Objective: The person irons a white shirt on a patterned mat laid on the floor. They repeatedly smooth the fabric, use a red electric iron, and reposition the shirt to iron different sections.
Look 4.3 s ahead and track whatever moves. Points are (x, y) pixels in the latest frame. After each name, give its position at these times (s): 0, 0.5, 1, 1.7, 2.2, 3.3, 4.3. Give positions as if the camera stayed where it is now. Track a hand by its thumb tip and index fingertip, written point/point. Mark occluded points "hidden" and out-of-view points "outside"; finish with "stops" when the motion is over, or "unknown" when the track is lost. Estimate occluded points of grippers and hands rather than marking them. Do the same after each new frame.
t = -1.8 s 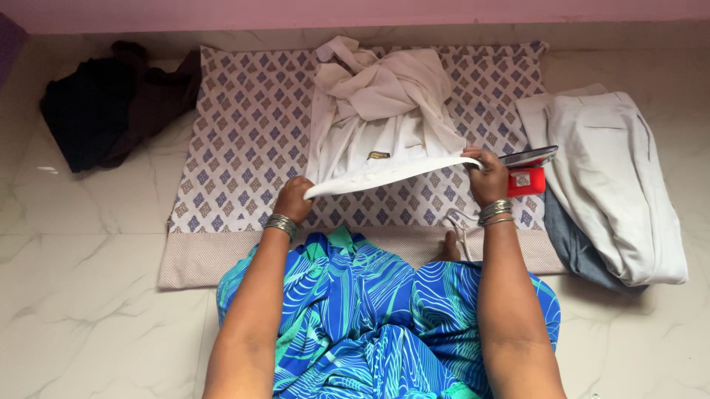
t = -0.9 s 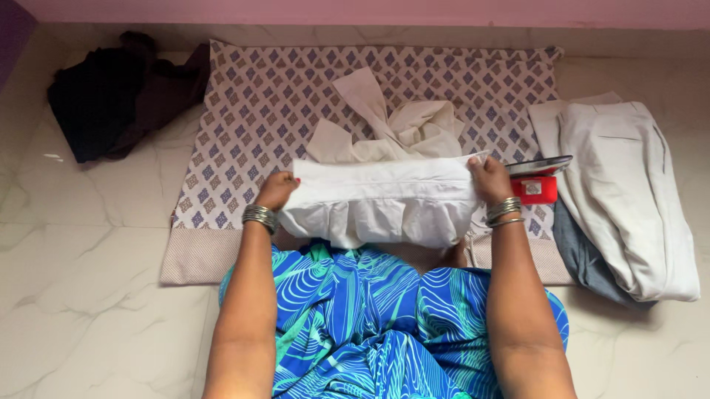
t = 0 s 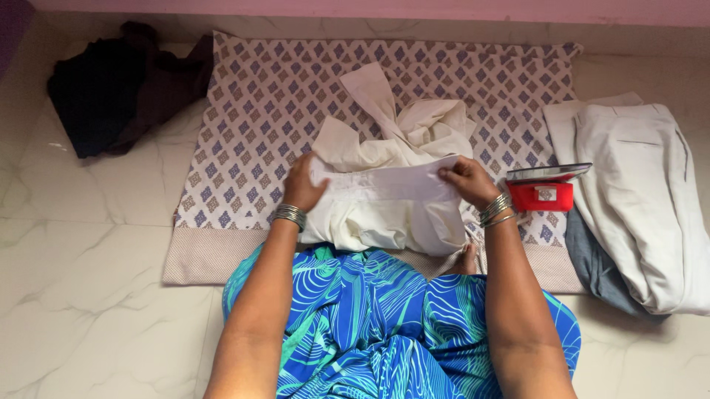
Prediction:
white shirt: (388, 177) (393, 174) (388, 161) (402, 176) (399, 175) (389, 161) (440, 44)
left hand: (329, 180)/(313, 151) (395, 159)/(391, 156) (362, 139)/(354, 129) (387, 167)/(402, 153) (360, 147)/(364, 119) (246, 136)/(254, 134) outside
right hand: (441, 173)/(437, 171) (440, 158)/(463, 131) (469, 173)/(466, 160) (437, 183)/(441, 146) (456, 160)/(456, 160) (513, 151)/(519, 145) (693, 21)/(688, 29)

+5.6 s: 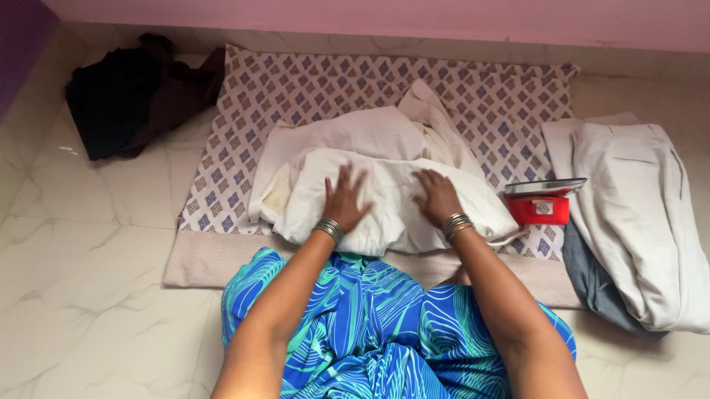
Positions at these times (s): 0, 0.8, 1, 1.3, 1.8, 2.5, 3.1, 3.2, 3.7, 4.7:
red electric iron: (541, 203) (541, 203) (541, 203) (543, 209) (545, 184) (392, 210) (379, 221) (380, 219) (360, 220) (370, 226)
left hand: (367, 202)/(359, 168) (342, 235)/(333, 191) (348, 208)/(338, 177) (344, 197)/(333, 169) (347, 204)/(337, 179) (326, 236)/(313, 190) (327, 241)/(312, 191) (328, 241)/(312, 191) (328, 241)/(313, 191) (320, 242)/(319, 193)
right hand: (415, 197)/(418, 172) (486, 183)/(491, 170) (578, 219)/(598, 207) (537, 233)/(552, 224) (549, 200)/(562, 193) (389, 218)/(389, 206) (384, 219)/(379, 203) (387, 215)/(379, 200) (359, 220)/(365, 207) (373, 231)/(374, 215)

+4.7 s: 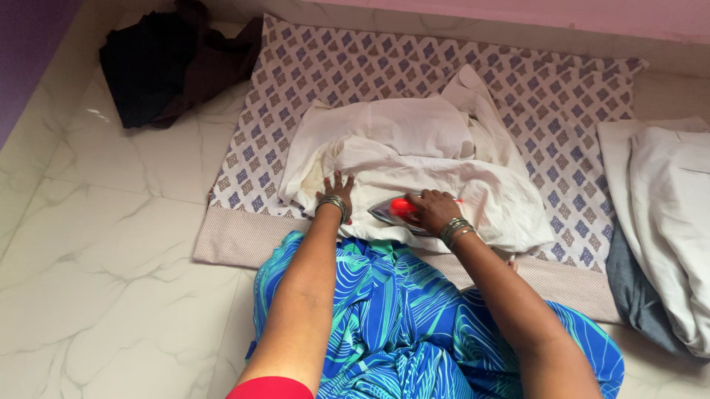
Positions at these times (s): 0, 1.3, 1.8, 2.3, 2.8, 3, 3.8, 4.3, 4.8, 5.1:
red electric iron: (413, 212) (421, 220) (439, 218) (492, 218) (452, 205) (428, 203) (471, 211) (449, 195) (502, 200) (524, 207)
left hand: (349, 223)/(351, 173) (350, 196)/(356, 167) (363, 226)/(368, 182) (361, 228)/(369, 183) (358, 223)/(369, 183) stops
right hand: (408, 216)/(410, 199) (412, 224)/(406, 203) (426, 219)/(417, 198) (491, 216)/(479, 199) (451, 201)/(452, 176) (424, 202)/(415, 179) (470, 205)/(470, 180) (444, 194)/(439, 171) (490, 195)/(494, 169) (523, 193)/(536, 170)

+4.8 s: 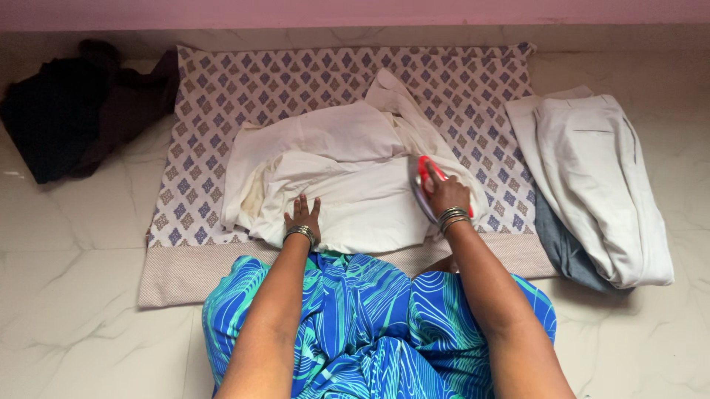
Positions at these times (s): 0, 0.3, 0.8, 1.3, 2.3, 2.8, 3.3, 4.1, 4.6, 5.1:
red electric iron: (437, 188) (458, 191) (400, 192) (444, 188) (404, 192) (425, 182) (357, 208) (338, 194) (343, 210) (328, 201)
right hand: (430, 186)/(428, 161) (458, 179)/(464, 156) (399, 191)/(387, 168) (441, 185)/(443, 158) (399, 191)/(389, 168) (423, 183)/(424, 159) (360, 208)/(351, 184) (336, 193)/(324, 167) (343, 207)/(332, 182) (328, 196)/(316, 176)

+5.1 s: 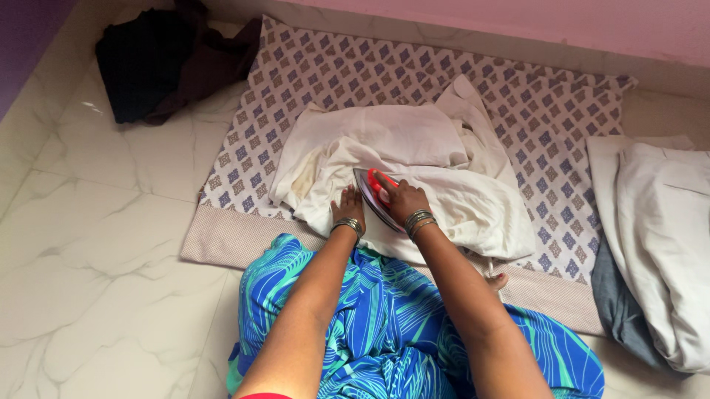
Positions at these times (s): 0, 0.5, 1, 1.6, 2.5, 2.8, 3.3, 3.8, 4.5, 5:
red electric iron: (382, 198) (393, 219) (373, 203) (394, 231) (416, 212) (441, 212) (418, 206) (403, 197) (426, 203) (419, 200)
left hand: (357, 219)/(357, 188) (345, 216)/(333, 185) (347, 222)/(333, 183) (345, 224)/(330, 184) (345, 221)/(329, 182) (345, 218)/(329, 181) (345, 211)/(331, 184) stops
right hand: (383, 194)/(375, 170) (393, 212)/(384, 187) (377, 199)/(365, 175) (391, 227)/(382, 205) (413, 206)/(412, 179) (439, 204)/(443, 178) (419, 197)/(426, 170) (403, 191)/(407, 163) (425, 195)/(433, 168) (418, 194)/(422, 167)

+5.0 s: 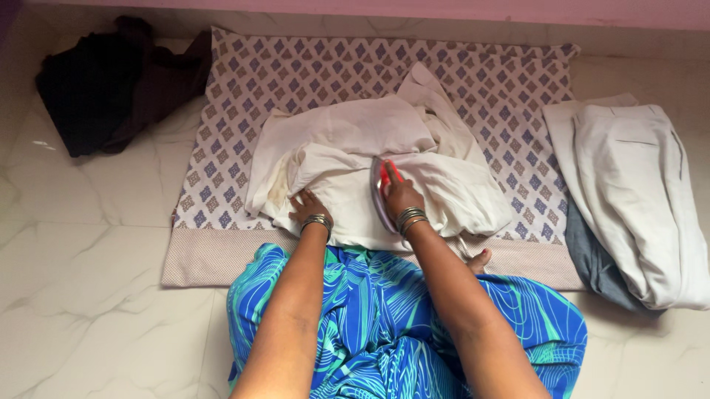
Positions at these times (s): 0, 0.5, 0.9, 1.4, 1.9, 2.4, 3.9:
red electric iron: (389, 193) (431, 184) (567, 156) (555, 174) (556, 187) (551, 190) (551, 190)
left hand: (324, 213)/(305, 189) (321, 214)/(306, 189) (325, 225)/(307, 188) (325, 231)/(306, 189) (323, 228)/(307, 188) (332, 211)/(319, 185) (346, 200)/(331, 193)
right hand: (388, 187)/(389, 161) (440, 177)/(453, 151) (559, 173)/(578, 160) (545, 191)/(560, 179) (541, 203)/(554, 198) (532, 229)/(544, 227) (431, 211)/(445, 196)

